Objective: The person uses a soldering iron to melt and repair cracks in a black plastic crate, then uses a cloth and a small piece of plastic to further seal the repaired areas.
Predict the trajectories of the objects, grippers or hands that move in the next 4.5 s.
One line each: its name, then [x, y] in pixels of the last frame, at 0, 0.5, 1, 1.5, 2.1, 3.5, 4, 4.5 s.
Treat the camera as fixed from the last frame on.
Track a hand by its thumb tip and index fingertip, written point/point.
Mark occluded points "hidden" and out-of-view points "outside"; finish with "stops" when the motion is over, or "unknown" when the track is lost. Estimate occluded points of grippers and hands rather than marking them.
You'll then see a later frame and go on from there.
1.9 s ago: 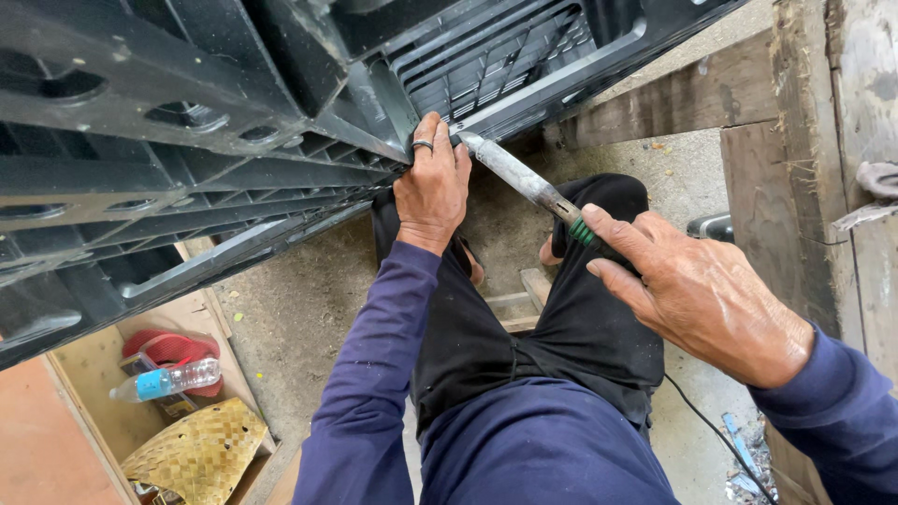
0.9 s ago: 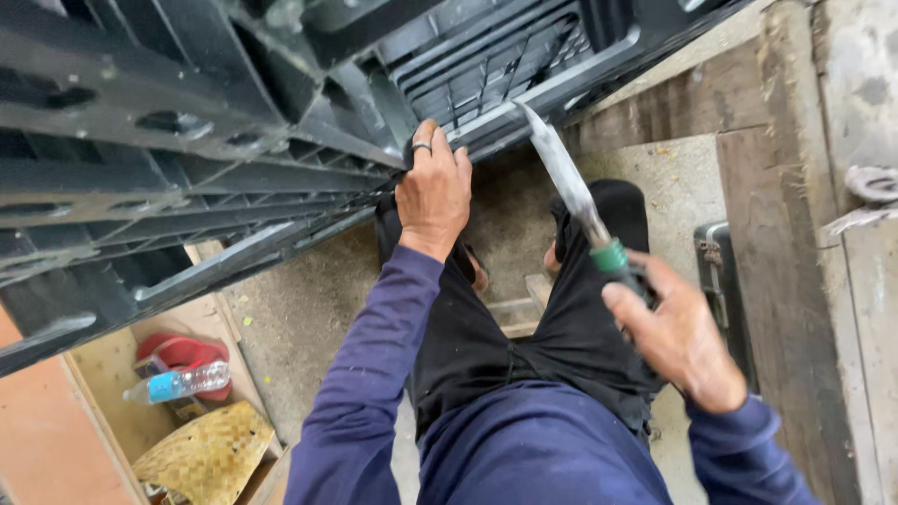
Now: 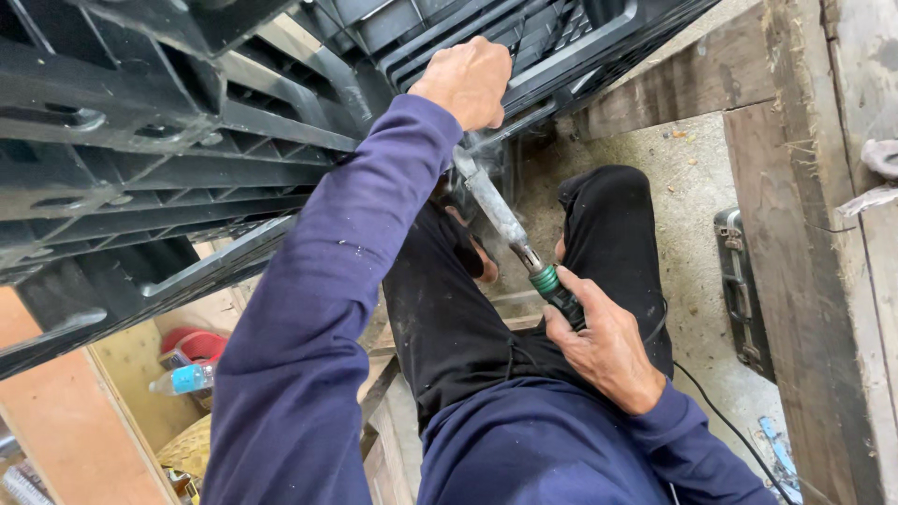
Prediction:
soldering iron with green and black handle: [528, 257] [527, 243] [526, 236] [530, 230] [530, 231] [533, 240] [539, 238] [535, 305]
left hand: [494, 121]/[485, 90] [490, 111]/[489, 90] [490, 93]/[489, 82] [493, 98]/[488, 81] [491, 84]/[492, 79] [496, 106]/[492, 83] [505, 111]/[497, 81] [735, 193]/[768, 129]
right hand: [547, 312]/[561, 266] [550, 297]/[559, 252] [553, 293]/[559, 246] [555, 289]/[562, 241] [554, 286]/[560, 237] [556, 289]/[562, 248] [565, 290]/[569, 248] [541, 322]/[544, 290]

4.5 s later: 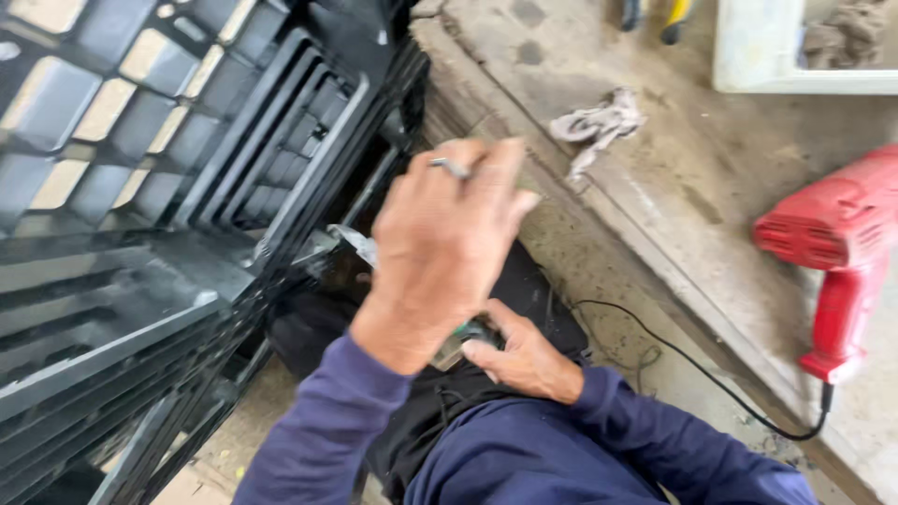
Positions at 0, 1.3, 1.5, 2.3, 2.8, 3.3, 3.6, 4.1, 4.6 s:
soldering iron with green and black handle: [456, 337] [467, 253] [467, 254] [425, 271] [412, 307] [419, 302] [385, 297] [354, 250] [316, 208]
small grey cloth: [598, 126] [300, 205] [314, 220] [631, 59] [608, 54] stops
black plastic crate: [161, 238] [161, 238] [161, 238] [161, 238] [161, 238] [161, 238] [47, 420] [68, 356] [63, 348]
left hand: [519, 195]/[506, 140] [306, 235]/[307, 217] [336, 258]/[323, 232] [604, 146]/[619, 90] [242, 337]/[217, 325] [279, 339]/[201, 361] [223, 344]/[120, 342] [206, 302]/[214, 291] [207, 301]/[214, 290]
right hand: [466, 350]/[460, 317] [489, 306]/[486, 265] [490, 313]/[485, 267] [477, 320]/[460, 284] [451, 340]/[433, 310] [454, 333]/[439, 298] [426, 338]/[407, 289] [398, 270]/[378, 224] [387, 207]/[340, 169]

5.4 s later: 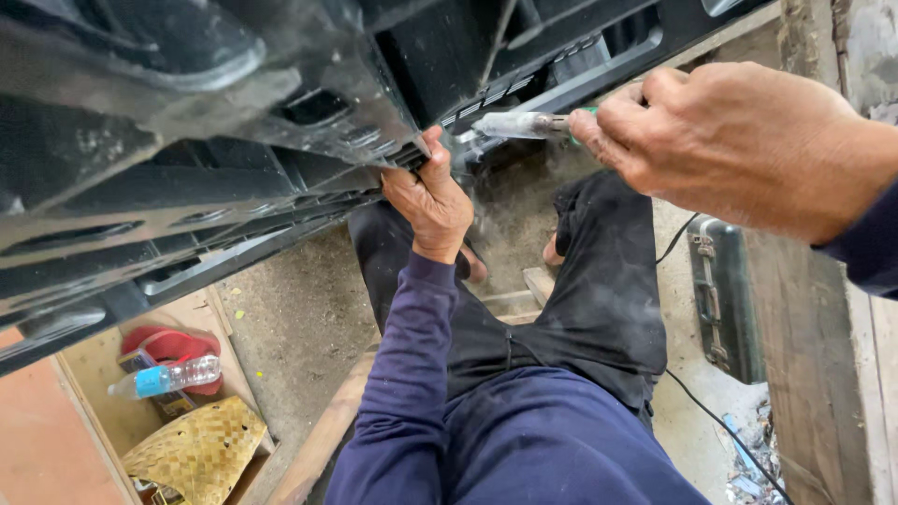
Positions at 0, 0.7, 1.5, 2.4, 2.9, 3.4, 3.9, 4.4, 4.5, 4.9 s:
soldering iron with green and black handle: [557, 126] [556, 135] [565, 133] [588, 129] [583, 128] [584, 128] [585, 174] [571, 209] [571, 222] [567, 226]
left hand: [436, 153]/[424, 146] [438, 151]/[427, 143] [438, 150]/[426, 137] [434, 149]/[418, 128] stops
right hand: [658, 143]/[592, 100] [658, 160]/[592, 117] [664, 154]/[604, 106] [634, 134]/[617, 115] [640, 129]/[618, 111] [647, 122]/[628, 110] [631, 222]/[619, 179] [601, 264]/[598, 205] [596, 272]/[599, 213] [591, 278]/[593, 216]

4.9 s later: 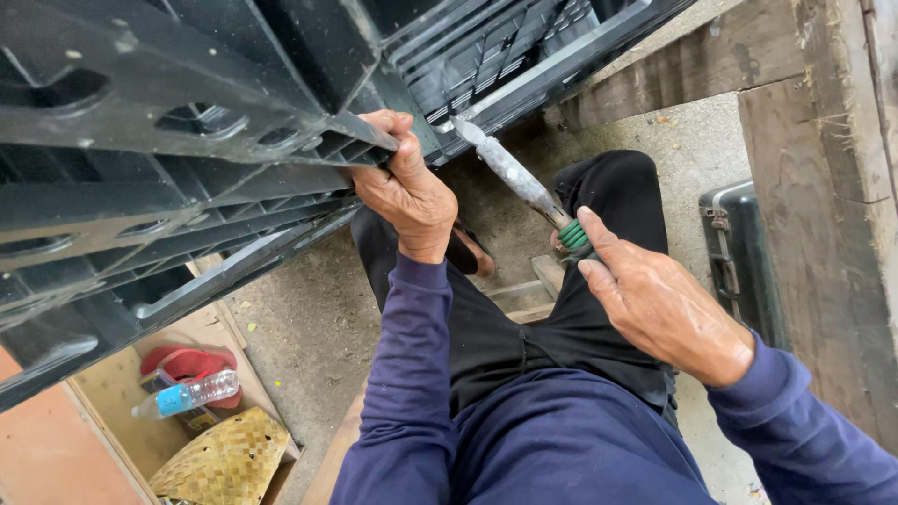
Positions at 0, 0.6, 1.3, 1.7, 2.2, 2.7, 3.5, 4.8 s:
soldering iron with green and black handle: [557, 216] [546, 234] [572, 159] [557, 121] [557, 108] [561, 105] [550, 105] [574, 196]
right hand: [585, 270]/[583, 204] [571, 288]/[572, 225] [622, 214]/[634, 169] [595, 127]/[591, 95] [608, 122]/[608, 109] [616, 88]/[628, 105] [611, 96]/[610, 91] [605, 253]/[608, 187]

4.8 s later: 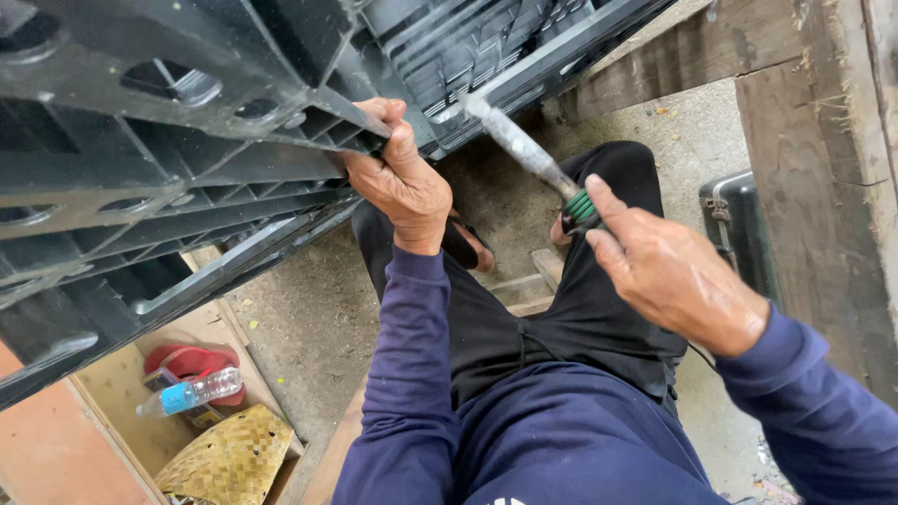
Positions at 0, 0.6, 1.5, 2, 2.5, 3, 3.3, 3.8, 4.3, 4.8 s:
soldering iron with green and black handle: [564, 185] [563, 132] [551, 84] [557, 137] [561, 192] [593, 174] [594, 152] [590, 136] [595, 139] [589, 157]
black plastic crate: [281, 112] [280, 114] [283, 111] [280, 111] [271, 130] [313, 141] [322, 134] [335, 126] stops
left hand: [398, 124]/[390, 110] [397, 123]/[386, 105] [399, 120]/[387, 103] [398, 119]/[384, 101] [406, 121]/[387, 103] [412, 124]/[392, 101] [414, 127]/[397, 104] stops
right hand: [596, 241]/[597, 176] [626, 184]/[622, 145] [616, 76]/[610, 74] [621, 167]/[602, 123] [580, 231]/[580, 192] [619, 202]/[619, 162] [618, 180]/[620, 143] [615, 162]/[616, 126] [615, 169]/[616, 131] [611, 183]/[613, 146]

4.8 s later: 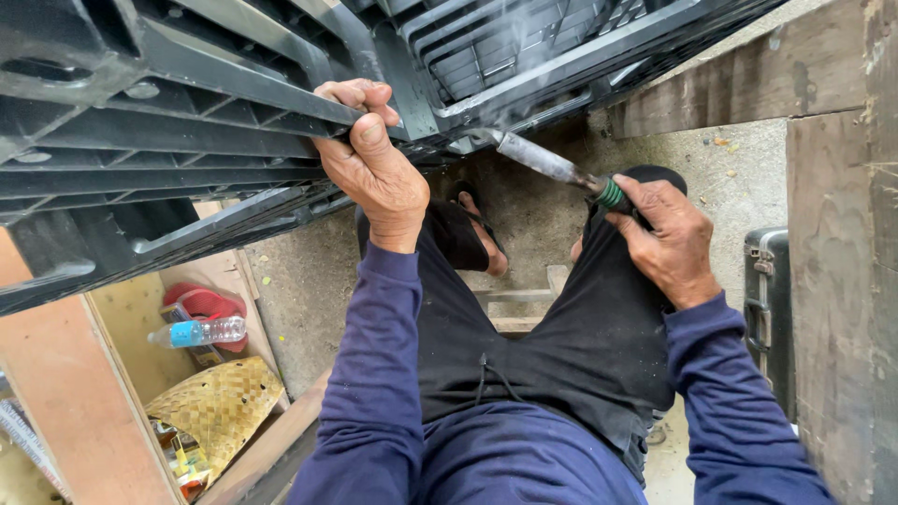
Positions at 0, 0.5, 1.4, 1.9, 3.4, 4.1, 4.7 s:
soldering iron with green and black handle: [589, 182] [587, 180] [539, 236] [529, 222] [544, 209] [697, 188] [590, 204]
small grey cloth: hidden hidden hidden hidden outside outside [459, 117]
black plastic crate: [274, 105] [276, 106] [278, 87] [267, 74] [339, 27] stops
left hand: [367, 122]/[361, 94] [363, 128]/[361, 99] [354, 116]/[356, 91] [353, 124]/[302, 70] [887, 297]/outside [892, 282]/outside [466, 140]/[452, 100]
right hand: [609, 215]/[617, 176] [606, 213]/[614, 173] [560, 304]/[564, 235] [544, 293]/[556, 224] [527, 308]/[569, 228] [714, 319]/[717, 278] [608, 289]/[616, 223]

